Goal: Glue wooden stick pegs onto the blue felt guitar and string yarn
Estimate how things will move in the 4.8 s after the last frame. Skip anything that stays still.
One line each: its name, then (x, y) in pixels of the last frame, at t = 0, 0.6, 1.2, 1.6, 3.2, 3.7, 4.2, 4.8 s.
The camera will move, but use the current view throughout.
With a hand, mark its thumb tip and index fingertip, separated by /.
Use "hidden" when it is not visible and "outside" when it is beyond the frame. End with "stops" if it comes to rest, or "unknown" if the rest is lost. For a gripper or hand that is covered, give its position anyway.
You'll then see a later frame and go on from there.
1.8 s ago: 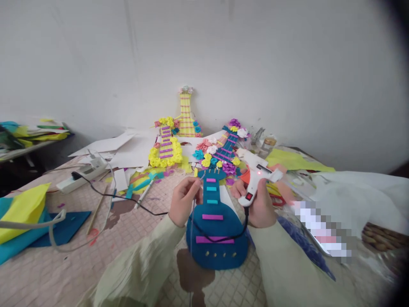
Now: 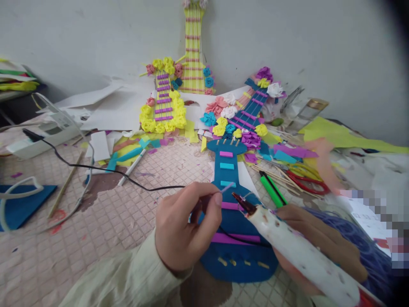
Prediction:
white hot glue gun: (304, 254) (302, 254) (299, 254) (303, 252) outside (159, 161) (154, 166) (148, 172)
strand of blue yarn: (224, 189) (227, 191) (227, 192) (227, 191) (103, 217) hidden hidden hidden
left hand: (215, 200)/(222, 202) (220, 202)/(224, 204) (220, 203)/(223, 205) (221, 204)/(224, 204) (85, 232)/(108, 232) unknown

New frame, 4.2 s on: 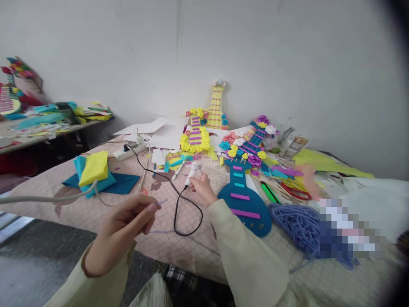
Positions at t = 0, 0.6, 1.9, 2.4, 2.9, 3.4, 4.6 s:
strand of blue yarn: (159, 205) (158, 235) (225, 159) (228, 161) stops
thin wooden stick: hidden hidden hidden hidden (275, 180) (274, 183) (235, 157)
left hand: (155, 206)/(158, 211) (152, 241)/(155, 245) (229, 158)/(225, 156) (229, 161)/(227, 159) (228, 161)/(228, 162) stops

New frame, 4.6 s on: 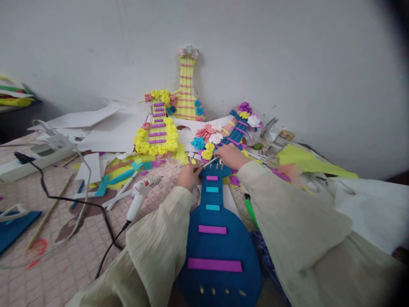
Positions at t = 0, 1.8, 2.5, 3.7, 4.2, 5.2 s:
thin wooden stick: (210, 162) (215, 163) (213, 166) (219, 168) (214, 172) (218, 175)
right hand: (219, 156)/(216, 159) (224, 156)/(221, 160) (223, 160)/(220, 163) (231, 168)/(229, 169) (223, 172)/(222, 174) (226, 178)/(223, 180)

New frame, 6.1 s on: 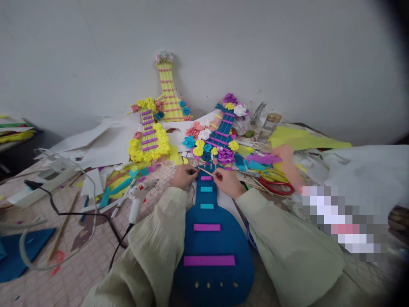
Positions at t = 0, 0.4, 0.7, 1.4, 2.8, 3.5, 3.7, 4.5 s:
blue felt guitar: (208, 236) (208, 236) (208, 236) (208, 236) (208, 239) (208, 244) (209, 257) outside
strand of blue yarn: (198, 171) (198, 171) (198, 171) (198, 171) hidden hidden hidden (210, 178)
thin wooden stick: (206, 172) (206, 171) (209, 170) (280, 186) hidden hidden hidden hidden
left hand: (198, 173)/(198, 172) (199, 171)/(198, 171) (199, 172)/(198, 171) (198, 172)/(198, 168) (201, 186)/(198, 182) (200, 186)/(198, 184) unknown
right hand: (215, 176)/(213, 178) (215, 174)/(211, 175) (218, 172)/(214, 173) (290, 189)/(286, 187) (301, 182)/(298, 172) (221, 198)/(220, 192) (221, 195)/(220, 191) (301, 197)/(290, 187)

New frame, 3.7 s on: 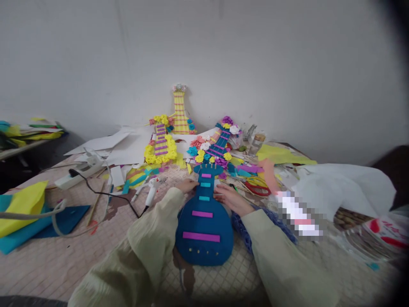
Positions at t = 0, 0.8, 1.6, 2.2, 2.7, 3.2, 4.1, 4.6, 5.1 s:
blue felt guitar: (203, 219) (211, 212) (220, 195) (220, 196) (222, 198) (226, 203) (223, 221) (213, 214) (209, 216)
strand of blue yarn: hidden (206, 167) (213, 178) (213, 177) (215, 181) (222, 189) (218, 186) (205, 172) (203, 170)
right hand: (214, 188)/(214, 188) (240, 170)/(238, 168) (228, 166)/(225, 168) (230, 169)/(229, 173) (233, 170)/(230, 169) (232, 172)/(235, 161) (246, 168)/(242, 159) (278, 163)/(275, 161) (262, 164)/(260, 155)

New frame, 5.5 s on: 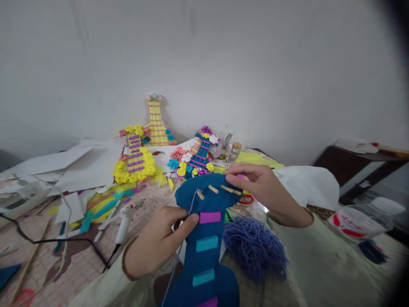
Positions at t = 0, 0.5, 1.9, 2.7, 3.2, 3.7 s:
blue felt guitar: (206, 258) (205, 259) (186, 261) (188, 264) stops
strand of blue yarn: (193, 200) (193, 200) (176, 203) (175, 213) (174, 220) (168, 226)
left hand: (198, 217)/(176, 238) (198, 215)/(180, 235) (182, 198)/(175, 209) (214, 261)/(216, 265) outside (163, 248)/(162, 249)
right hand: (228, 178)/(225, 178) (234, 172)/(227, 177) (311, 242)/(320, 266) (279, 256)/(227, 239) (254, 266)/(242, 255) (201, 218)/(199, 213)

